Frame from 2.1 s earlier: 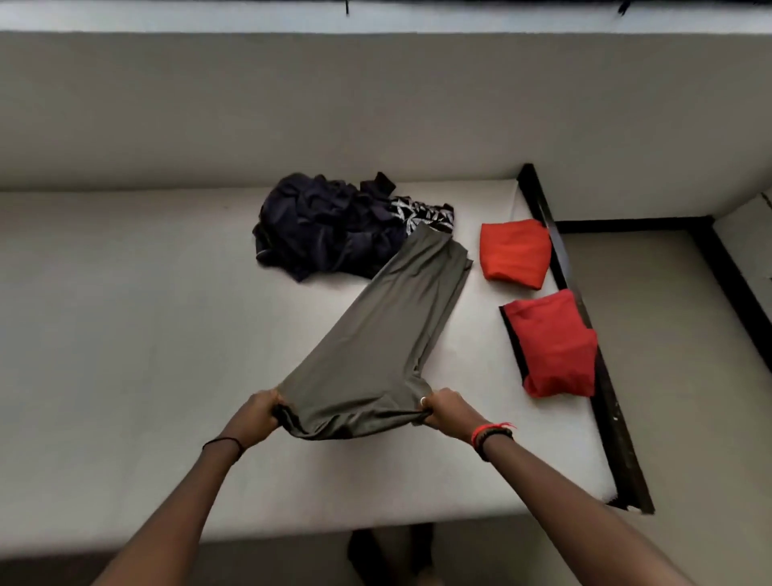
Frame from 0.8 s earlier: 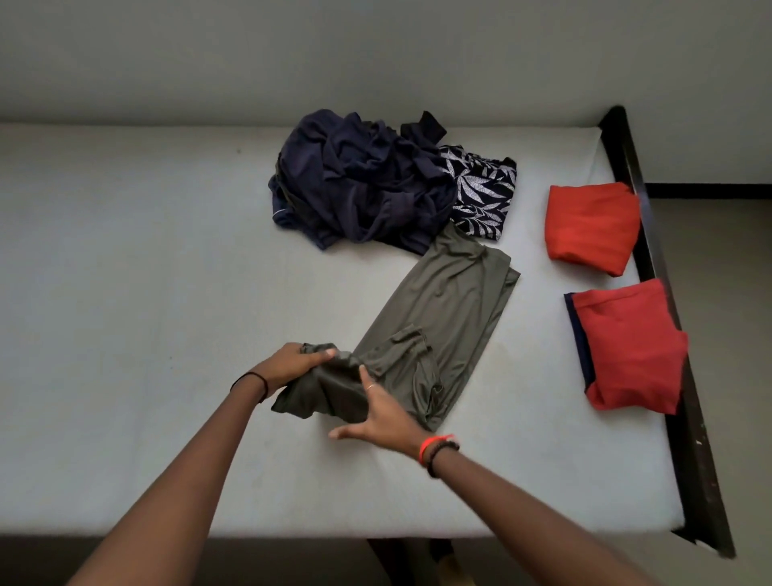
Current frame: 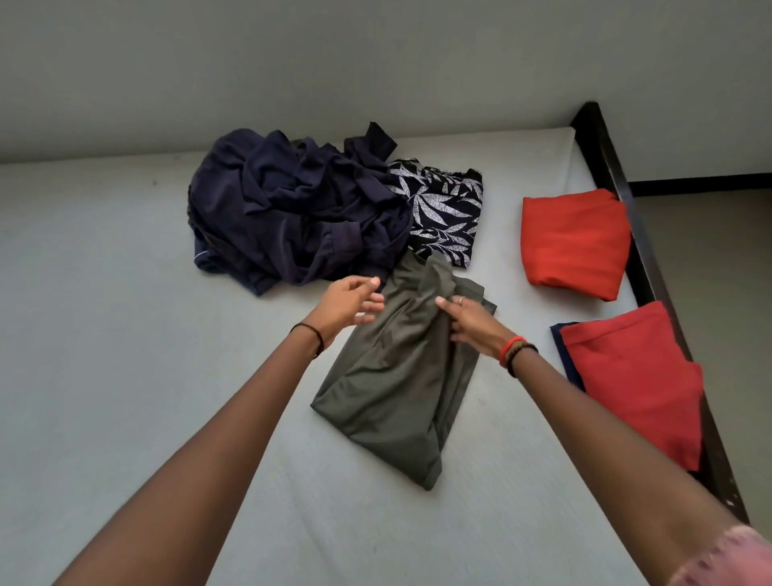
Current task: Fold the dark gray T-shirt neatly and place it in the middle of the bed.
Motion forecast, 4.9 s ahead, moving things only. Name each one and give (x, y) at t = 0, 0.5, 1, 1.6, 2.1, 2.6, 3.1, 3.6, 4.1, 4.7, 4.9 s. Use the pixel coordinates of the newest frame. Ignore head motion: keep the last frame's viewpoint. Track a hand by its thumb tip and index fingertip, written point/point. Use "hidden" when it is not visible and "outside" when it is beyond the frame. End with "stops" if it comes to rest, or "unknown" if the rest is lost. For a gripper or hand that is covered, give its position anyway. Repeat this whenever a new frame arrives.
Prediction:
olive-gray T-shirt: (401, 372) (405, 369) (414, 363) (396, 406) (391, 487) (397, 439) (390, 434) (399, 427) (502, 468) (532, 418) (536, 419)
left hand: (374, 289)/(377, 293) (339, 387)/(326, 372) (340, 434)/(368, 385) (313, 474)/(351, 441) (311, 468)/(318, 472) (349, 386)/(342, 376) (376, 440)/(359, 463) (391, 425)/(400, 412) (470, 457)/(498, 451) (518, 446)/(503, 430) (502, 433)/(495, 430)
right hand: (436, 300)/(431, 307) (448, 292)/(458, 290) (384, 448)/(393, 404) (402, 506)/(389, 457) (439, 508)/(426, 504) (438, 386)/(447, 366) (384, 418)/(409, 377) (402, 403)/(415, 397) (528, 457)/(490, 449) (545, 435)/(538, 413) (550, 421)/(548, 401)

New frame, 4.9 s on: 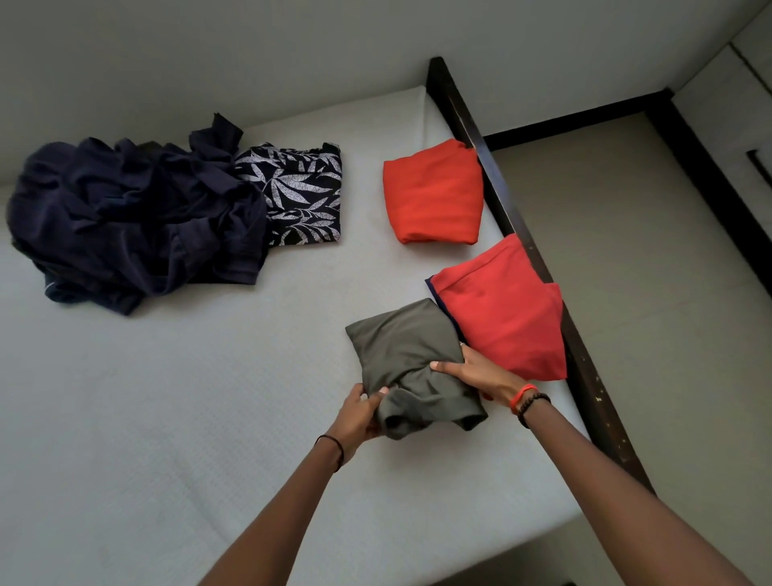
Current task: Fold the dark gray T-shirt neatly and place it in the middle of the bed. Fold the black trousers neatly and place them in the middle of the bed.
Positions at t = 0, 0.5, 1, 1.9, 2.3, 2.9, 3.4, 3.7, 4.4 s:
olive-gray T-shirt: (413, 367) (409, 383) (389, 376) (389, 376) (389, 376) (389, 376) (389, 376) (389, 376) hidden
black trousers: (142, 220) (142, 220) (142, 220) (142, 220) (142, 220) (126, 209) outside outside hidden
left hand: (387, 389)/(385, 388) (384, 399)/(371, 382) (393, 414)/(387, 362) (258, 344)/(261, 346) (169, 273)/(175, 262) (182, 283)/(157, 236) (9, 197)/(3, 195) outside unknown
right hand: (428, 366)/(431, 349) (442, 395)/(439, 350) (418, 396)/(410, 352) (329, 344)/(330, 327) (239, 244)/(239, 250) (174, 271)/(189, 258) (28, 206)/(14, 184) outside unknown

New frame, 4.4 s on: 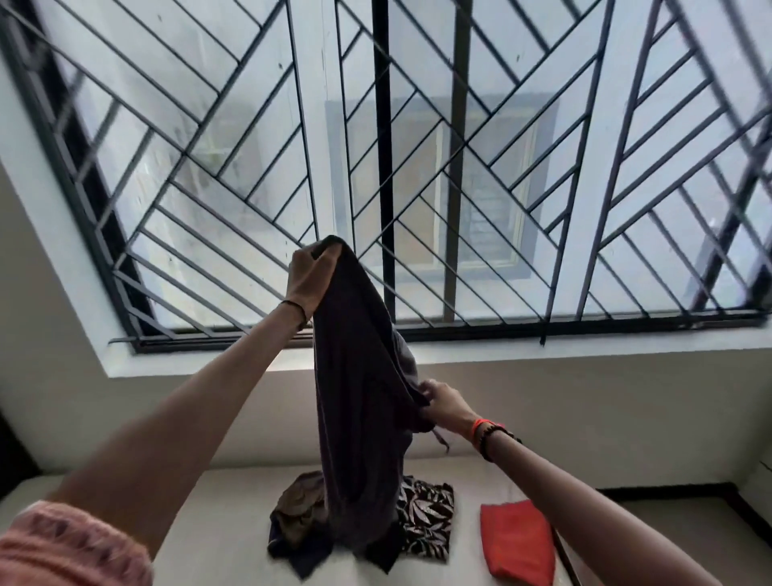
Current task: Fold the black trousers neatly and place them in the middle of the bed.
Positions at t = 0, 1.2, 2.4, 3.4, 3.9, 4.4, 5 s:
black trousers: (362, 405) (388, 403) (408, 405) (429, 395) (426, 387) (435, 395) (424, 386)
left hand: (337, 245)/(339, 262) (388, 254)/(399, 266) (332, 302)/(332, 304) (312, 272)/(360, 273) (326, 267)/(342, 270) (348, 294)/(329, 278) (339, 266)/(335, 271)
right hand: (418, 410)/(415, 401) (402, 303)/(404, 303) (472, 232)/(478, 242) (579, 241)/(560, 217) (533, 295)/(523, 255) (559, 283)/(539, 250) (564, 266)/(583, 252)

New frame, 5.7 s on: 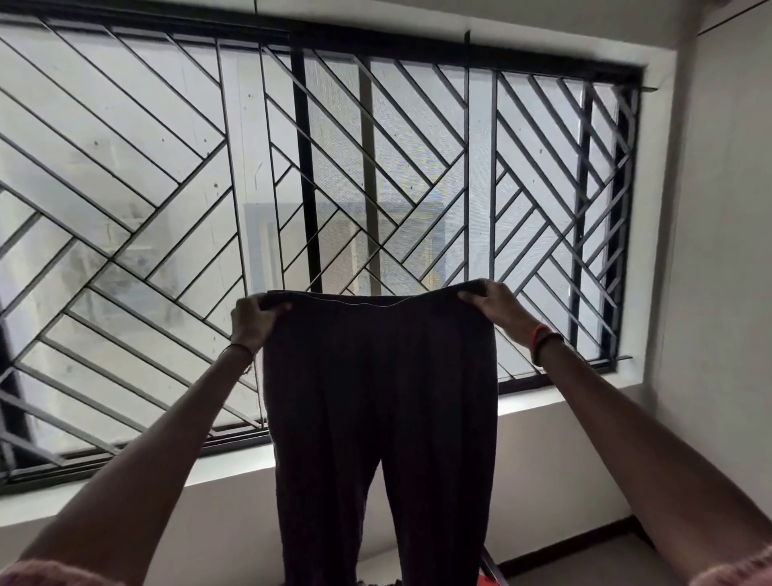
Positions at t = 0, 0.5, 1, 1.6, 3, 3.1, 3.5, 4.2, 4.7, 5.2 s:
black trousers: (381, 423) (391, 437) (379, 427) (370, 412) (384, 448) (383, 450) (376, 444) (339, 464) (317, 466) (320, 446)
left hand: (289, 307)/(283, 296) (294, 299)/(291, 311) (355, 280)/(355, 289) (272, 300)/(280, 300) (363, 310)/(356, 303) (361, 308)/(350, 298) (371, 300)/(367, 297) (378, 292)/(366, 292) (349, 266)/(333, 271) (322, 253)/(313, 261)
right hand: (459, 295)/(459, 293) (449, 298)/(462, 301) (385, 288)/(395, 283) (435, 285)/(440, 273) (360, 293)/(373, 311) (349, 303)/(364, 311) (362, 300)/(361, 300) (390, 374)/(383, 371) (374, 434)/(363, 429) (352, 456)/(354, 444)

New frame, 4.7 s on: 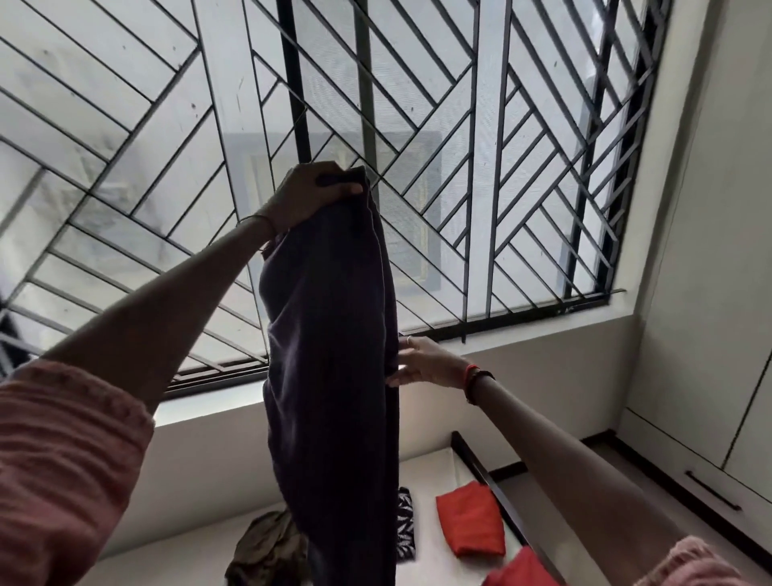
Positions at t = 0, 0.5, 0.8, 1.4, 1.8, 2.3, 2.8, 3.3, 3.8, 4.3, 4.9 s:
black trousers: (334, 393) (336, 374) (334, 367) (347, 384) (364, 421) (374, 418) (374, 382) (342, 341) (330, 312) (336, 328) (332, 364)
left hand: (359, 190)/(340, 196) (328, 175)/(318, 185) (308, 165)/(298, 175) (227, 218)/(220, 237) (347, 300)/(346, 297) (387, 347)/(384, 343) (344, 271)/(347, 264) (318, 230)/(319, 224) (316, 215)/(316, 201) (300, 233)/(300, 223) (252, 286)/(253, 277)
right hand: (387, 363)/(376, 359) (366, 384)/(366, 373) (385, 391)/(382, 388) (404, 361)/(404, 366) (377, 332)/(380, 341) (383, 329)/(382, 338) (393, 372)/(390, 373) (370, 359)/(374, 356) (326, 375)/(373, 346) (385, 362)/(383, 358) (405, 359)/(407, 358)

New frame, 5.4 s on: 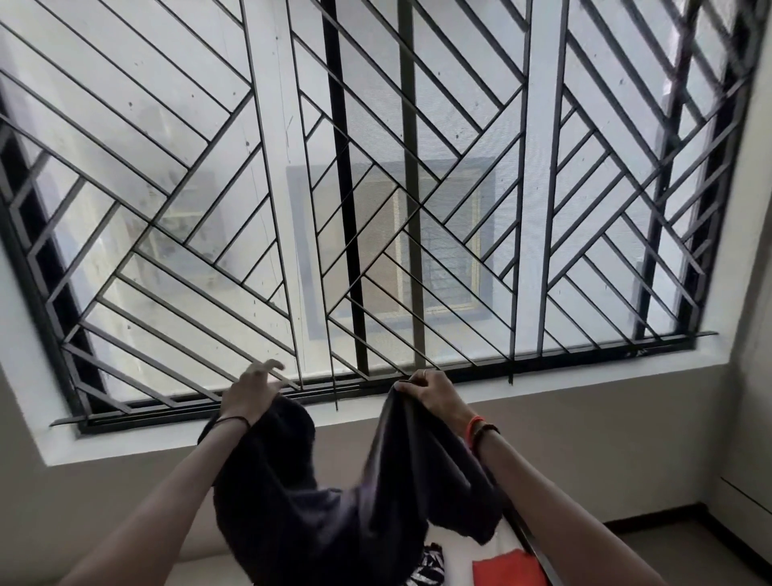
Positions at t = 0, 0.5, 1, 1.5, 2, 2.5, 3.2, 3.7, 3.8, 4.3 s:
black trousers: (350, 514) (360, 503) (365, 510) (361, 464) (354, 434) (349, 432) (344, 448) (328, 524) (353, 538) (372, 545)
left hand: (284, 384)/(283, 372) (382, 410)/(388, 416) (392, 429)/(390, 430) (373, 369)/(376, 368) (358, 338)/(365, 336) (343, 342)/(348, 341) (312, 407)/(315, 405) (316, 457)/(301, 432) (318, 465)/(297, 449) (343, 450)/(347, 457)
right hand: (395, 384)/(404, 392) (371, 396)/(382, 408) (394, 419)/(403, 436) (418, 473)/(409, 448) (428, 492)/(422, 466) (425, 477)/(425, 458) (467, 432)/(462, 424) (415, 425)/(426, 425) (407, 436)/(425, 435) (372, 457)/(375, 452)

